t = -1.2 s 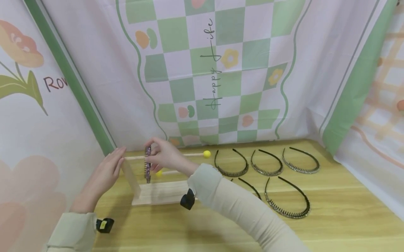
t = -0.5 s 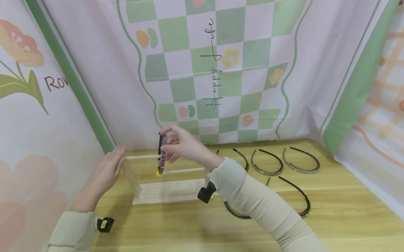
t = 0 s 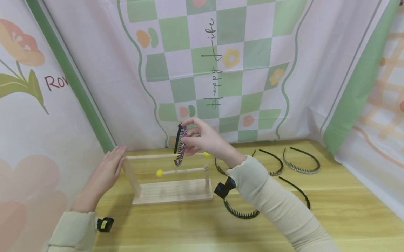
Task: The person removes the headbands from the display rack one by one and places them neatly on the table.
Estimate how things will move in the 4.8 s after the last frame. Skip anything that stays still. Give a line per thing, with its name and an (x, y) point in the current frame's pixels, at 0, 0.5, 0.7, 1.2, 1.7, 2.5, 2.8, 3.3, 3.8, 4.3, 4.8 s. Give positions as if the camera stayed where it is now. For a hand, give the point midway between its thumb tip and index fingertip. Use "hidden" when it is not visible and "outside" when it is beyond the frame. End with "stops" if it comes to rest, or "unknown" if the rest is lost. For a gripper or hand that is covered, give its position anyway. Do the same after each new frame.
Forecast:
black toothed headband with purple beads: (181, 145) (201, 140) (207, 140) (224, 143) (247, 140) (282, 140) (299, 146) (315, 159) (325, 170) (331, 180) (332, 192)
right hand: (190, 133) (212, 128) (219, 128) (237, 130) (263, 128) (302, 131) (316, 135) (333, 151) (345, 165) (353, 180) (352, 206)

